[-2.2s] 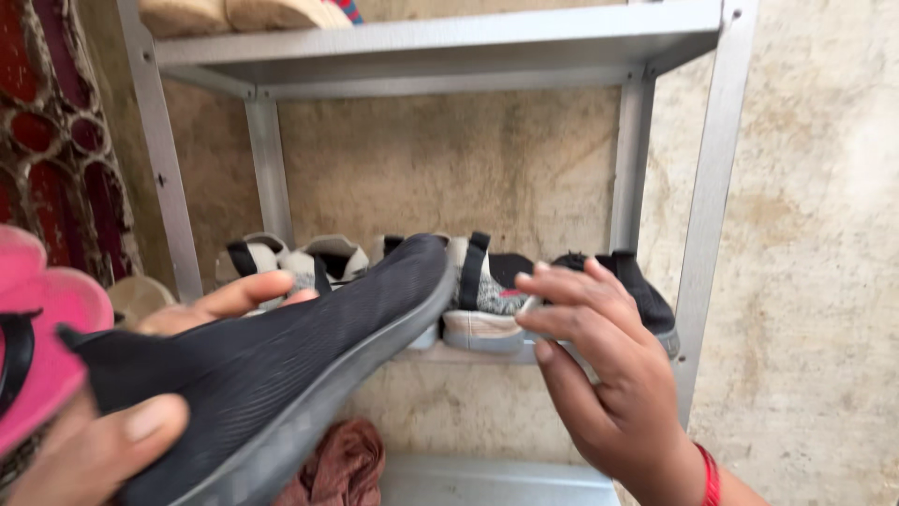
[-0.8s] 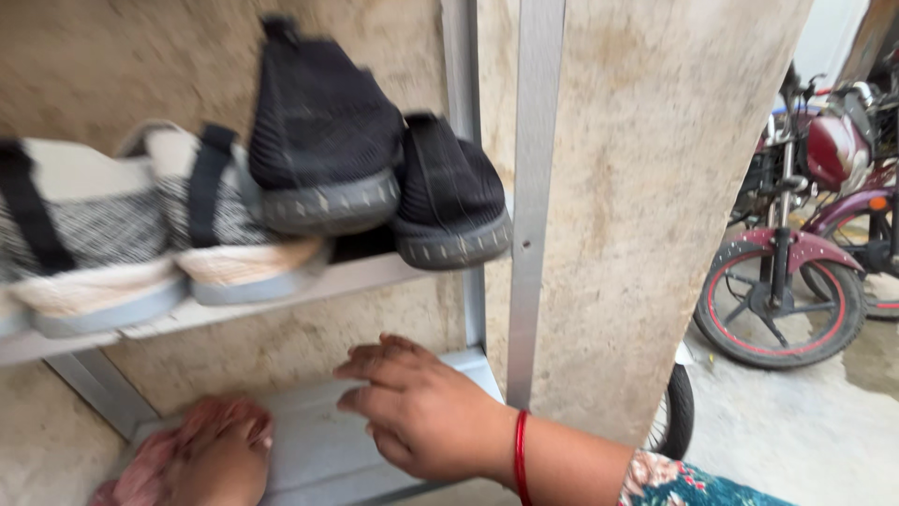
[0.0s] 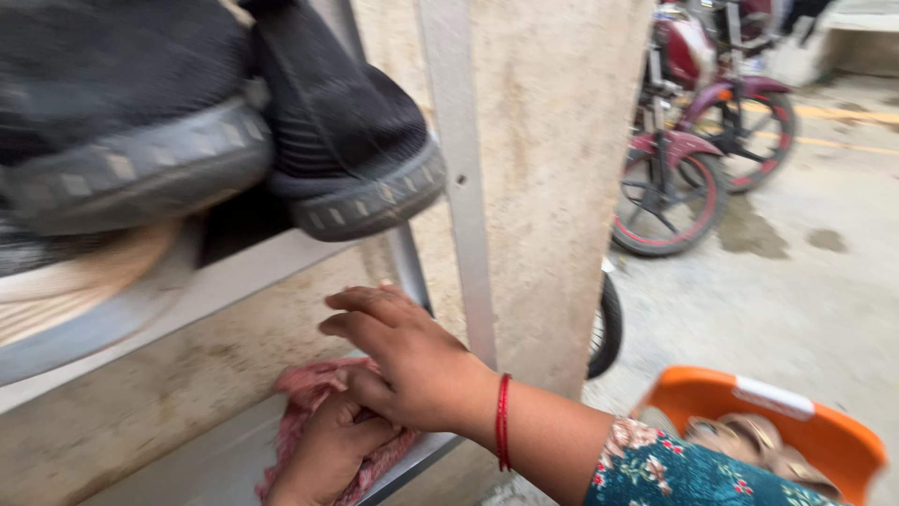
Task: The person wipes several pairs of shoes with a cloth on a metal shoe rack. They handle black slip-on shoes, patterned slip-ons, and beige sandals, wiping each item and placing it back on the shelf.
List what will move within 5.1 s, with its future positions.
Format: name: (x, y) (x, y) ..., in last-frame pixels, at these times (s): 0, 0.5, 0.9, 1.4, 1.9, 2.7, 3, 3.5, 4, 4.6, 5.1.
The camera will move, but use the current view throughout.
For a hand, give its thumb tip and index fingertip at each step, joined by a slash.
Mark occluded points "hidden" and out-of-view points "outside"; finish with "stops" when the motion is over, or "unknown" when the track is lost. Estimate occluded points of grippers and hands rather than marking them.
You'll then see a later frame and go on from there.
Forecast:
pink patterned cloth: (326, 419) (558, 464) (611, 462) (582, 439) (574, 501) (583, 405) (542, 341) (571, 338) (518, 316) outside outside
beige strappy sandal: (714, 439) (714, 439) (714, 439) (698, 413) (662, 363) (661, 349) (599, 317) (704, 285) (697, 193) outside outside
left hand: (396, 412)/(406, 402) (601, 490)/(634, 490) (619, 427)/(636, 413) (591, 404)/(604, 389) (598, 452)/(597, 406) (593, 356)/(581, 324) (625, 370)/(618, 343) (579, 326)/(574, 291) (596, 366)/(618, 350) outside/(98, 478) outside
right hand: (349, 375)/(323, 323) (648, 367)/(607, 375) (670, 441)/(667, 446) (651, 459)/(661, 435) (619, 438)/(620, 426) (605, 386)/(598, 388) (613, 348)/(595, 346) (656, 307)/(653, 297) (733, 188)/(670, 144) (451, 469)/(385, 338) (212, 449)/(246, 401)

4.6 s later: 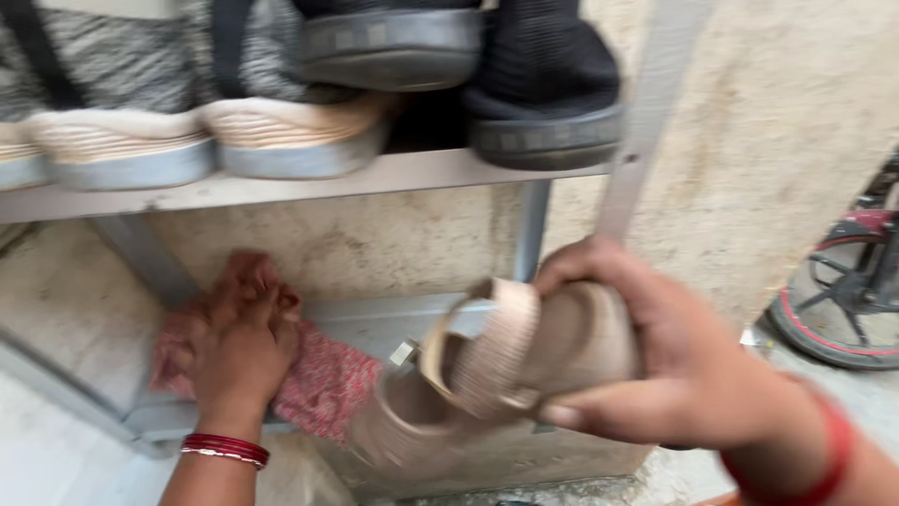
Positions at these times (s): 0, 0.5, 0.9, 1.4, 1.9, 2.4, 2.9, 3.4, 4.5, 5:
pink patterned cloth: (288, 363) (191, 330) (289, 320) (188, 312) (366, 352) (310, 312) (186, 317) (260, 360) (375, 365) (392, 401)
beige strappy sandal: (485, 372) (316, 304) (339, 287) (327, 302) (325, 294) (236, 290) (314, 332) (331, 327) (299, 313) (307, 314)
left hand: (295, 328)/(276, 289) (201, 329)/(205, 305) (337, 362)/(343, 311) (168, 283)/(160, 252) (390, 404)/(412, 359) (342, 358)/(372, 309) (202, 339)/(196, 297) (275, 397)/(282, 336) (344, 402)/(374, 335) (398, 348)/(355, 308)
right hand: (564, 405)/(550, 277) (358, 307)/(386, 286) (358, 303)/(380, 289) (371, 306)/(395, 290) (394, 299)/(398, 286) (373, 298)/(355, 300) (357, 368)/(362, 307) (355, 366)/(364, 303) (360, 358)/(377, 304) (370, 326)/(379, 307)

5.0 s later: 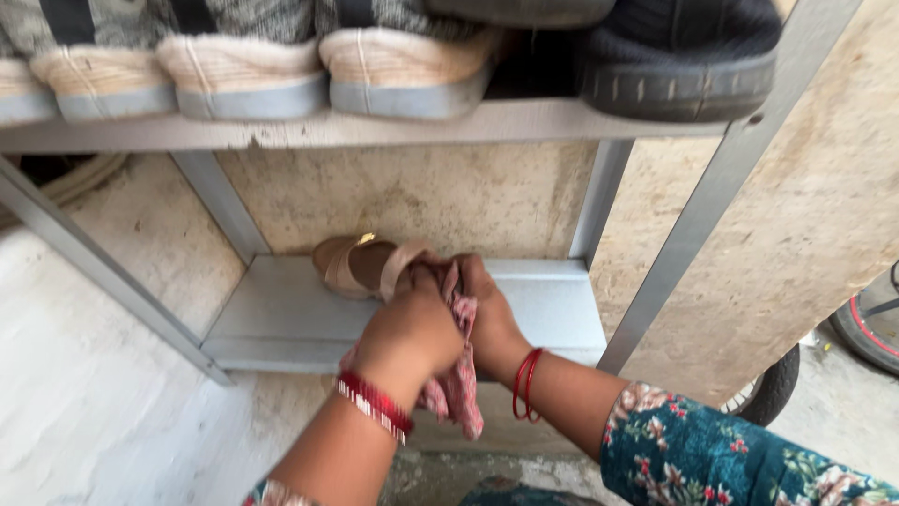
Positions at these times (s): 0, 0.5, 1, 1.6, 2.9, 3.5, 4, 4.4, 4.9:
pink patterned cloth: (452, 358) (405, 416) (287, 312) (285, 320) (288, 322) (291, 325) (293, 322) (296, 327) (327, 344)
beige strappy sandal: (377, 268) (380, 274) (380, 270) (377, 273) (360, 284) (360, 284) (368, 280) (370, 273) (374, 262)
left hand: (461, 308)/(419, 267) (411, 390)/(425, 344) (271, 298)/(283, 242) (296, 281)/(321, 247) (300, 264)/(290, 250) (311, 266)/(291, 251) (318, 266)/(290, 256) (312, 262)/(290, 248) (374, 316)/(363, 288)
right hand: (436, 285)/(442, 268) (416, 318)/(445, 259) (408, 316)/(433, 257) (411, 318)/(430, 259) (427, 324)/(417, 265) (424, 322)/(417, 266) (427, 328)/(410, 274) (431, 320)/(427, 266) (421, 287)/(446, 255)

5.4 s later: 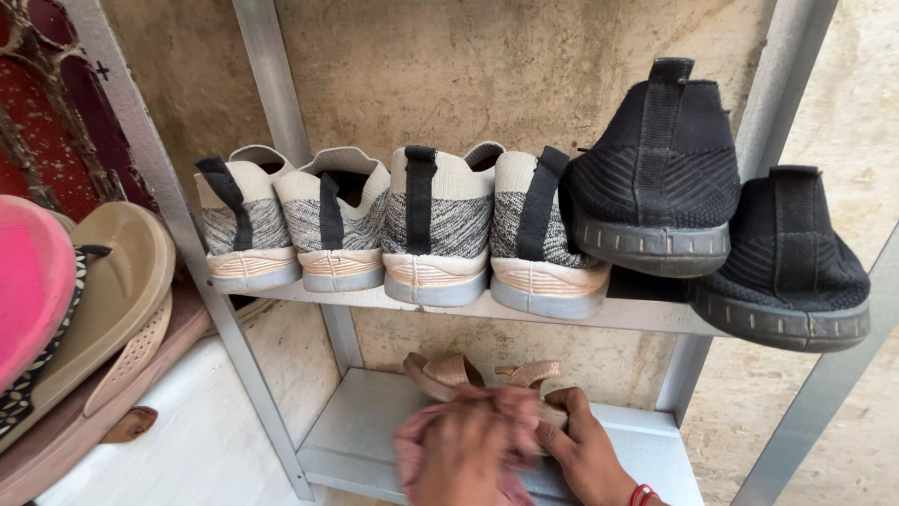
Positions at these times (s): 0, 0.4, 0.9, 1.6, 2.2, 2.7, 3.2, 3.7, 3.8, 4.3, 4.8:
pink patterned cloth: (471, 436) (394, 444) (385, 425) (462, 403) (475, 411) (378, 406) (376, 412) (475, 417) (489, 420) (460, 395) (452, 398)
beige strappy sandal: (478, 382) (482, 413) (482, 408) (511, 444) (519, 452) (476, 425) (480, 432) (422, 395) (426, 401) (500, 439) (510, 443)
left hand: (493, 449)/(497, 411) (373, 415)/(362, 372) (370, 423)/(368, 393) (474, 399)/(470, 387) (509, 400)/(498, 382) (380, 386)/(395, 391) (378, 409)/(377, 371) (546, 451)/(566, 436) (564, 448)/(578, 433) (465, 385)/(471, 380) (450, 402)/(448, 368)
right hand: (540, 424)/(548, 406) (525, 448)/(545, 398) (540, 449)/(538, 416) (521, 480)/(541, 403) (524, 483)/(540, 414) (526, 478)/(537, 411) (528, 468)/(544, 416) (524, 476)/(537, 427) (527, 473)/(532, 436) (523, 474)/(542, 429) (524, 471)/(543, 405)

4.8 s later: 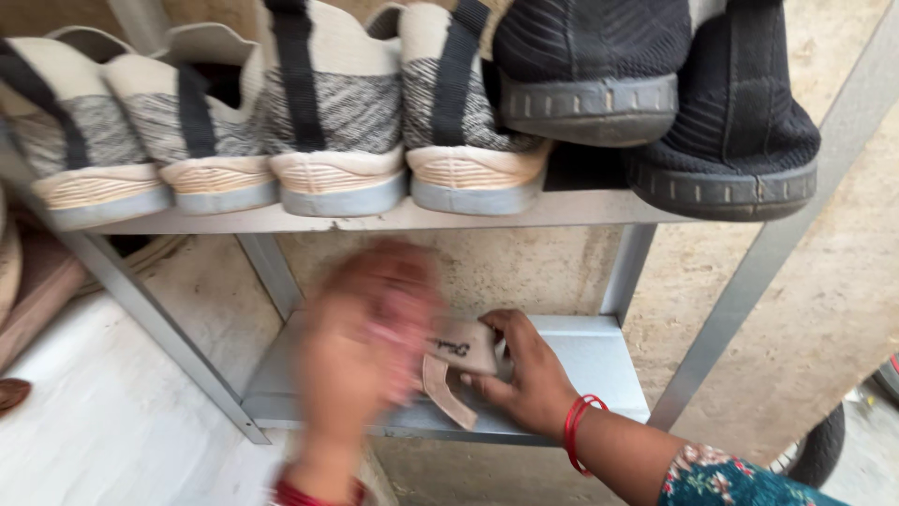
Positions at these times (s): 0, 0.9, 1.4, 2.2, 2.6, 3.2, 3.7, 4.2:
pink patterned cloth: (391, 316) (400, 337) (386, 329) (306, 329) (374, 316) (388, 364) (382, 372) (348, 338)
beige strappy sandal: (457, 354) (452, 362) (449, 357) (416, 316) (428, 333) (407, 310) (436, 318) (426, 357)
left hand: (389, 320)/(385, 286) (397, 323)/(390, 292) (388, 352)/(390, 326) (309, 318)/(278, 284) (363, 321)/(353, 258) (374, 387)/(374, 337) (375, 410)/(385, 355) (346, 290)/(364, 290)
right hand: (471, 379)/(489, 313) (473, 391)/(486, 327) (478, 388)/(489, 327) (407, 277)/(396, 239) (404, 280)/(386, 241) (425, 318)/(419, 233) (425, 305)/(427, 233) (431, 373)/(378, 298)

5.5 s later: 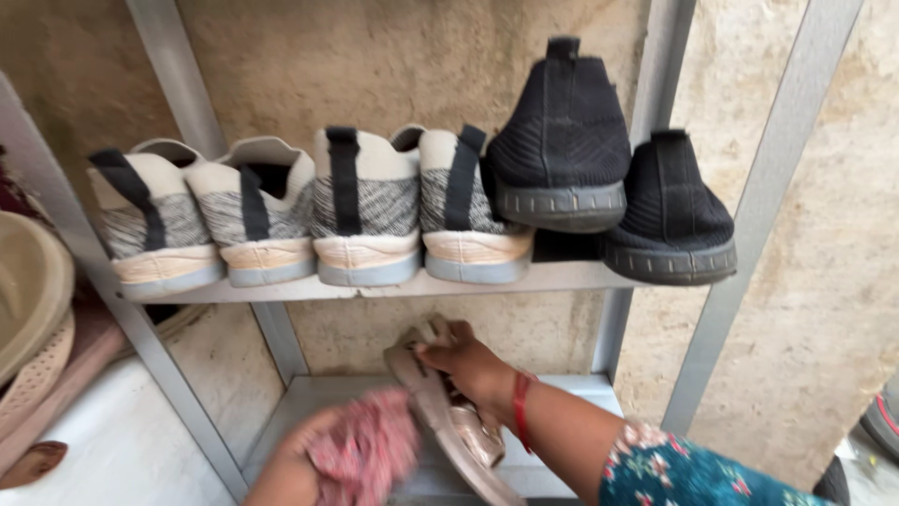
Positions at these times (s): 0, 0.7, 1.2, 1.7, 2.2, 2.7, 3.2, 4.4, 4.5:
pink patterned cloth: (365, 447) (390, 402) (381, 403) (358, 405) (346, 482) (373, 477) (321, 467) (374, 390) (434, 416)
beige strappy sandal: (452, 419) (462, 426) (446, 430) (438, 430) (425, 417) (435, 402) (411, 413) (461, 393) (468, 378)
left hand: (374, 448)/(393, 411) (368, 415)/(380, 382) (360, 412)/(372, 393) (361, 402)/(351, 359) (330, 492)/(351, 452) outside/(394, 457) (327, 480)/(303, 411) (372, 392)/(372, 350) (429, 417)/(437, 375)
right hand: (422, 349)/(437, 326) (414, 400)/(420, 354) (463, 452)/(445, 433) (419, 423)/(419, 414) (413, 400)/(404, 384) (417, 418)/(398, 374) (402, 399)/(404, 349) (485, 416)/(506, 378) (489, 415)/(507, 378)

